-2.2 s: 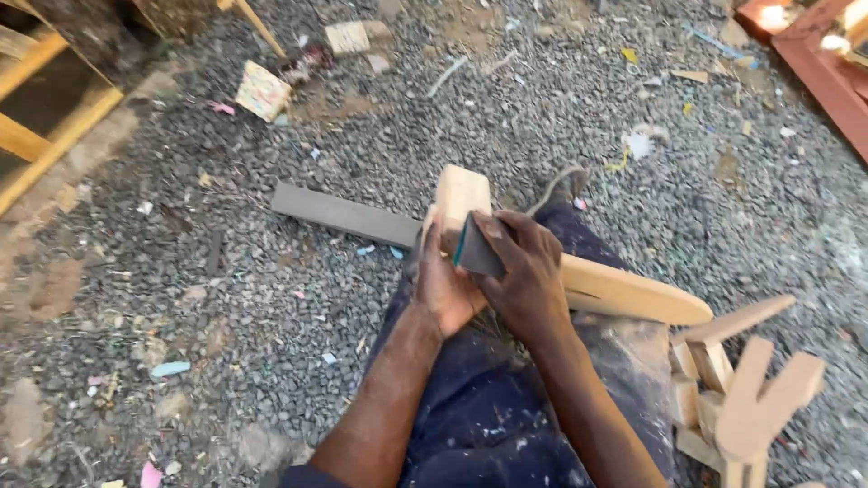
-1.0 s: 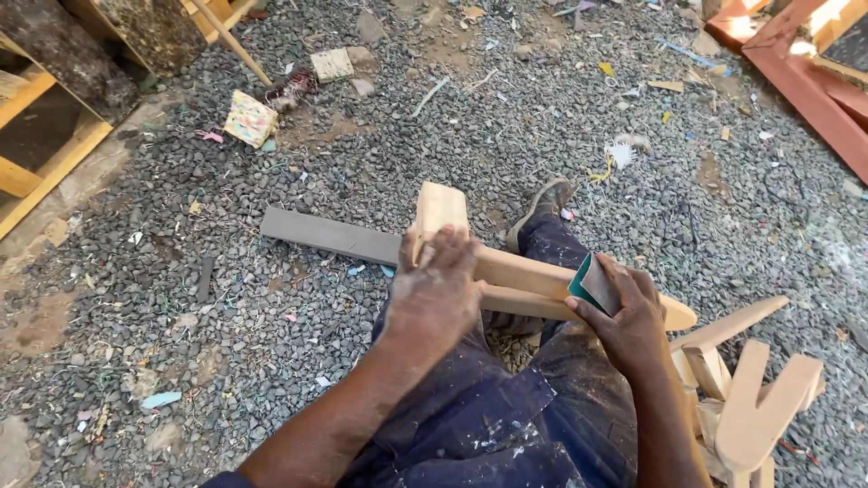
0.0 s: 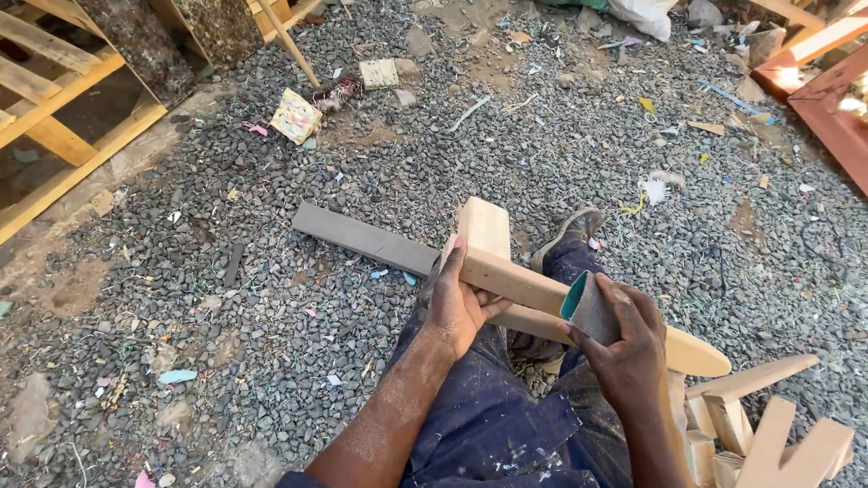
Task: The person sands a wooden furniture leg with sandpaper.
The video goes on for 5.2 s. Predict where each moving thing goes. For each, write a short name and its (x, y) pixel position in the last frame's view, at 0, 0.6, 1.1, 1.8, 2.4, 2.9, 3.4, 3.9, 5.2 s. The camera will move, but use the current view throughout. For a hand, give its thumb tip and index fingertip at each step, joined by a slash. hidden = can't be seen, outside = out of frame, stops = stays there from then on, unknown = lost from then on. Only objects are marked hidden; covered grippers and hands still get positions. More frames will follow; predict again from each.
V-shaped wooden furniture leg: (553, 296) (550, 292) (552, 293) (574, 304) (539, 287) (563, 296) (572, 305) (569, 299) (553, 291)
folded green-backed sandpaper: (587, 308) (578, 306) (581, 309) (482, 262) (557, 280) (631, 315) (479, 257) (633, 314) (593, 296)
right hand: (560, 330)/(598, 280) (550, 330)/(586, 280) (550, 331)/(597, 275) (466, 291)/(490, 220) (520, 297)/(568, 247) (601, 333)/(644, 285) (466, 287)/(482, 230) (602, 334)/(639, 291) (565, 317)/(604, 268)

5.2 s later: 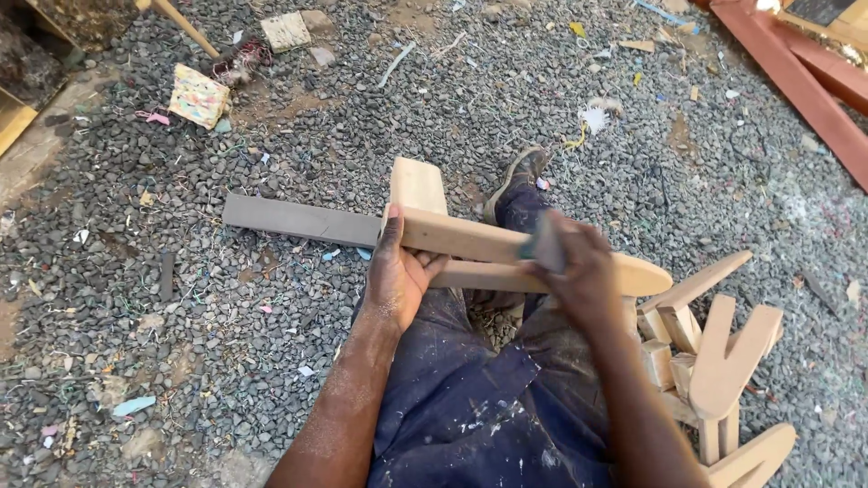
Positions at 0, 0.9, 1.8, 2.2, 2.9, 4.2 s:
V-shaped wooden furniture leg: (505, 245) (489, 243) (541, 240) (529, 223) (530, 227) (534, 254)
folded green-backed sandpaper: (545, 244) (516, 255) (465, 282) (475, 268) (521, 273) (663, 312)
left hand: (389, 211)/(415, 213) (459, 230)/(441, 199) (441, 169)/(443, 169) (426, 129)/(441, 151) (434, 175)/(444, 164) (494, 222)/(476, 208)
right hand: (520, 270)/(553, 214) (489, 279)/(529, 217) (448, 306)/(480, 259) (456, 296)/(498, 261) (491, 285)/(554, 216) (633, 304)/(702, 274)

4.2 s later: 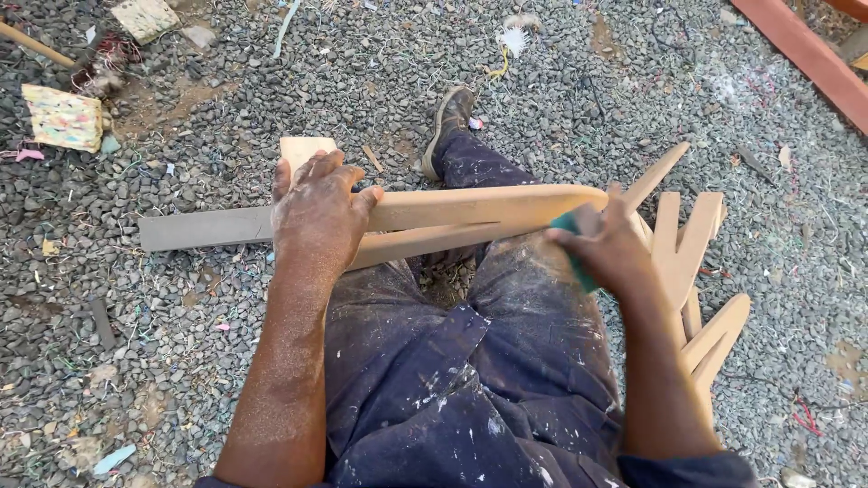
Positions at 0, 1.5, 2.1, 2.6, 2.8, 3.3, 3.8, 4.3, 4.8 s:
V-shaped wooden furniture leg: (434, 210) (447, 179) (448, 226) (447, 223) stops
folded green-backed sandpaper: (576, 233) (472, 234) (597, 195) (484, 182) (580, 181) (527, 186) (521, 171) (487, 196) (475, 193)
left hand: (380, 189)/(361, 178) (427, 164)/(402, 171) (440, 224)/(430, 227) (442, 229)/(430, 228) (440, 232)/(433, 234) (447, 228)/(433, 228) (443, 228)/(431, 228) (445, 232)/(433, 225) (474, 214)/(452, 189)
right hand: (545, 234)/(607, 183) (449, 252)/(502, 174) (582, 174)/(596, 175) (480, 190)/(482, 163) (578, 172)/(576, 167) (514, 175)/(516, 174) (518, 180)/(530, 162) (482, 212)/(489, 173) (477, 194)/(472, 189)

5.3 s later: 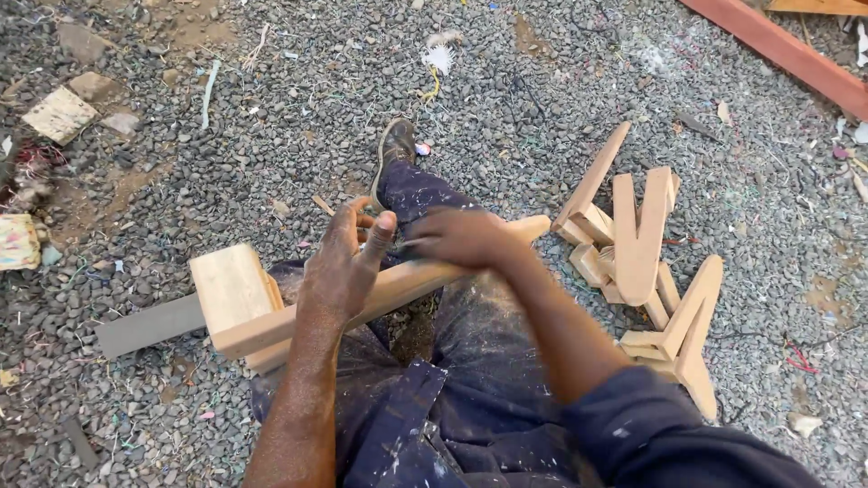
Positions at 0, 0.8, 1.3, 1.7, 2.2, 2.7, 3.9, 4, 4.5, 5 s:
V-shaped wooden furniture leg: (378, 289) (369, 301) (389, 274) (384, 278) (381, 291) (375, 287) (394, 278) stops
folded green-backed sandpaper: (415, 245) (399, 261) (528, 206) (475, 217) (389, 259) (496, 214) (476, 230) (437, 247) (506, 220) (549, 214)
left hand: (388, 210)/(365, 207) (387, 212)/(384, 240) (403, 213)/(387, 244) (394, 231)/(383, 251) (379, 214)/(376, 232) (359, 206)/(364, 227) (403, 244)/(374, 261) (398, 247)/(379, 258) (393, 245)/(382, 259) (379, 248)/(385, 250)
right hand: (414, 244)/(409, 241) (405, 271)/(409, 233) (522, 205)/(535, 187) (472, 227)/(478, 210) (397, 255)/(390, 253) (504, 215)/(499, 213) (477, 224)/(473, 220) (434, 247)/(431, 230) (510, 221)/(509, 210) (550, 229)/(542, 208)

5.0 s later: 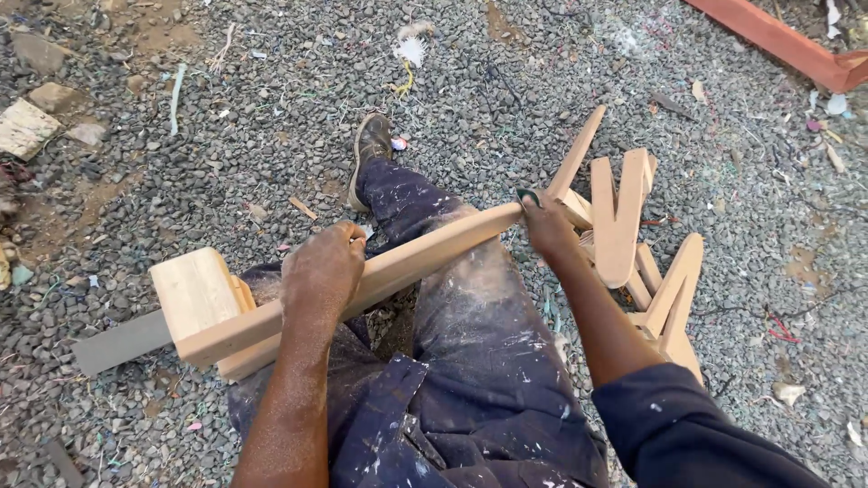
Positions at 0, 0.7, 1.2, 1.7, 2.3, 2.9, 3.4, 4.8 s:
V-shaped wooden furniture leg: (369, 275) (352, 280) (350, 284) (354, 285) (346, 288) (349, 282) (345, 287) (345, 295)
folded green-backed sandpaper: (528, 201) (463, 224) (500, 193) (509, 198) (441, 227) (497, 198) (475, 224) (419, 240)
left hand: (354, 247)/(362, 248) (405, 274)/(375, 274) (412, 272)/(384, 272) (417, 273)/(388, 274) (417, 255)/(408, 252) (406, 247)/(399, 264) (398, 242)/(391, 264) (369, 233)/(373, 240)
right hand: (530, 216)/(521, 196) (452, 221)/(457, 210) (499, 196)/(491, 190) (508, 199)/(505, 197) (441, 224)/(434, 210) (494, 200)/(490, 193) (470, 225)/(466, 210) (413, 242)/(409, 232)

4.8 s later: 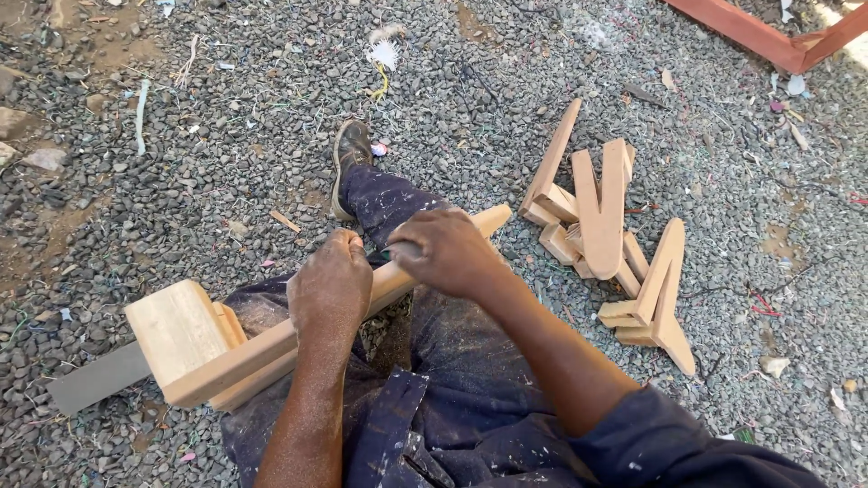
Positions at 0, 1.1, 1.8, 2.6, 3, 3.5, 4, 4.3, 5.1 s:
folded green-backed sandpaper: (403, 249) (442, 222) (494, 193) (515, 212) (506, 211) (453, 217) (467, 221) (473, 229) (440, 247)
left hand: (352, 246)/(357, 253) (349, 234)/(347, 252) (360, 235)/(355, 254) (398, 274)/(380, 274) (398, 273)/(383, 272) (396, 275)/(382, 272) (395, 277)/(383, 273) (395, 276)/(383, 272) (397, 280)/(377, 278)
right hand: (397, 253)/(392, 242) (447, 227)/(451, 221) (500, 179)/(490, 191) (514, 193)/(509, 211) (503, 199)/(531, 189) (443, 225)/(463, 189) (450, 228)/(481, 191) (453, 248)/(481, 198) (419, 262)/(454, 213)

